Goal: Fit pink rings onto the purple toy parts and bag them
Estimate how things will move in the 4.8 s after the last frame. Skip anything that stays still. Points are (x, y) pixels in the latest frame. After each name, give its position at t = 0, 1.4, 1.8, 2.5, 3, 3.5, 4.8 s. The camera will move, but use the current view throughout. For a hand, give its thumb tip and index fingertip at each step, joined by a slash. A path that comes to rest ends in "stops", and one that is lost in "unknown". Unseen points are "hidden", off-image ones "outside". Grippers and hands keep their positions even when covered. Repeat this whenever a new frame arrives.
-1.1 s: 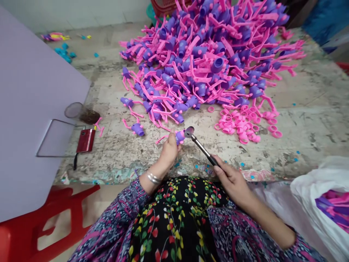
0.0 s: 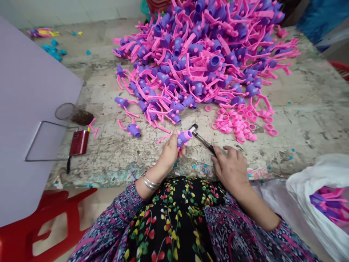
purple toy part with pink legs: (134, 130) (149, 138) (174, 148) (186, 151) (190, 154) (186, 149) (184, 141)
left hand: (177, 130)/(186, 144) (149, 143)/(148, 133) (169, 153)/(174, 142) (185, 157)/(185, 147) (189, 152)/(191, 160) (184, 141)/(187, 161) (203, 152)/(198, 146)
right hand: (213, 156)/(212, 146) (255, 150)/(252, 148) (189, 155)/(183, 144) (190, 156)/(188, 149) (192, 159)/(187, 154) (243, 139)/(244, 141) (201, 155)/(201, 147)

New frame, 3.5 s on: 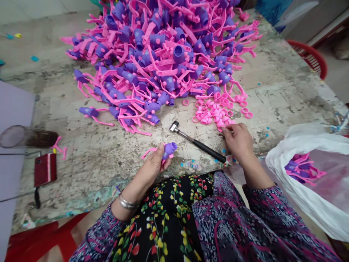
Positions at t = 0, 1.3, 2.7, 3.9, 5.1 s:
purple toy part with pink legs: (168, 151) (164, 143) (167, 148) hidden (175, 157)
pink ring: hidden (181, 149) (184, 154) (189, 151) (187, 153)
left hand: (163, 143)/(172, 162) (185, 150)/(179, 145) (185, 153)/(182, 152) unknown
right hand: (224, 128)/(225, 129) (184, 154)/(182, 146) (185, 151)/(184, 150) (191, 154)/(188, 146) (188, 157)/(186, 147)

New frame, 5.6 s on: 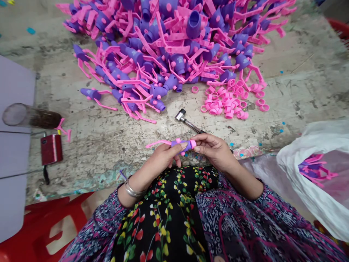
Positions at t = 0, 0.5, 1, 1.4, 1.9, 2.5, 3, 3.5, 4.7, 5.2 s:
purple toy part with pink legs: (181, 146) (179, 145) (181, 147) (180, 149) (180, 150) (179, 149) (187, 155) (193, 159) (195, 147) hidden
pink ring: (193, 144) (191, 144) (191, 146) (190, 147) (190, 147) (189, 147) (199, 160) (205, 163) (207, 145) hidden
left hand: (186, 144)/(184, 157) (187, 144)/(179, 159) (183, 144)/(177, 161) (181, 143)/(176, 161) (182, 143)/(177, 157) (182, 143)/(176, 159) (191, 157)/(183, 164) (196, 154)/(192, 154) (199, 149)/(194, 165) (139, 106)/(125, 92)
right hand: (193, 149)/(193, 140) (191, 148)/(190, 141) (187, 153)/(186, 141) (187, 153)/(183, 143) (187, 153)/(185, 147) (188, 155)/(183, 140) (200, 149)/(183, 141) (198, 131)/(180, 141) (195, 147)/(188, 138) unknown

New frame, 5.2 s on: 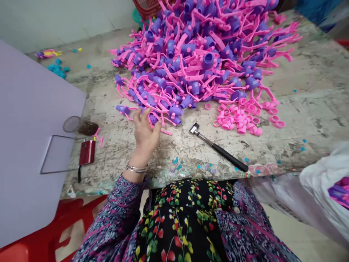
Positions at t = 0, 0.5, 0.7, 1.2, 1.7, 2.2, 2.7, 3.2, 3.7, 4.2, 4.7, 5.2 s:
purple toy part with pink legs: (175, 111) (176, 110) (180, 114) (209, 143) (196, 152) (197, 151) (189, 144) (186, 144) (200, 155) (199, 157) stops
left hand: (160, 120)/(151, 109) (169, 114)/(173, 105) (174, 117)/(177, 110) (189, 149)/(191, 144) (198, 152)/(196, 166) (191, 144)/(192, 167) (207, 156)/(203, 148) (205, 157)/(202, 150) (198, 148)/(204, 165) (199, 153)/(199, 175) (201, 155)/(195, 174) (202, 157)/(195, 168)

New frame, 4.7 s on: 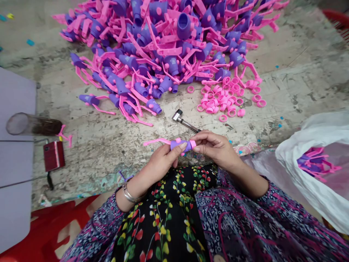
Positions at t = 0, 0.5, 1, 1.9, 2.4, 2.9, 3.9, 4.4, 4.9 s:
purple toy part with pink legs: (181, 146) (179, 147) (180, 145) (181, 149) (182, 153) (182, 154) (188, 157) stops
pink ring: (193, 145) (191, 146) (191, 145) (189, 147) (190, 152) (190, 153) (197, 160) stops
left hand: (183, 144)/(179, 164) (185, 146)/(179, 158) (183, 140)/(177, 163) (177, 140)/(178, 159) unknown
right hand: (192, 149)/(191, 142) (190, 149)/(189, 143) (203, 135)/(194, 131) (186, 153)/(185, 144) (186, 160)/(184, 152) (187, 160)/(184, 152) (194, 122)/(174, 138) (190, 129)/(176, 140) (191, 128)/(175, 140)

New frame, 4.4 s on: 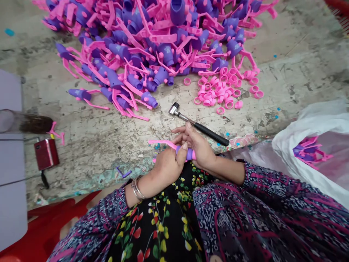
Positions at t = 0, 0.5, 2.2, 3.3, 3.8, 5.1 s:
purple toy part with pink legs: (149, 100) (149, 100) (149, 102) (140, 113) (159, 121) (173, 144)
pink ring: (220, 111) (220, 111) (220, 111) (194, 112) (185, 118) (194, 134)
left hand: (186, 144)/(189, 142) (187, 144)/(188, 154) (141, 100)/(147, 92) (149, 123)/(147, 114) (167, 134)/(170, 127) (178, 153)/(175, 139)
right hand: (187, 121)/(173, 133) (188, 121)/(172, 134) (264, 123)/(262, 117) (198, 113)/(195, 107) (187, 123)/(186, 116) (201, 135)/(192, 129)

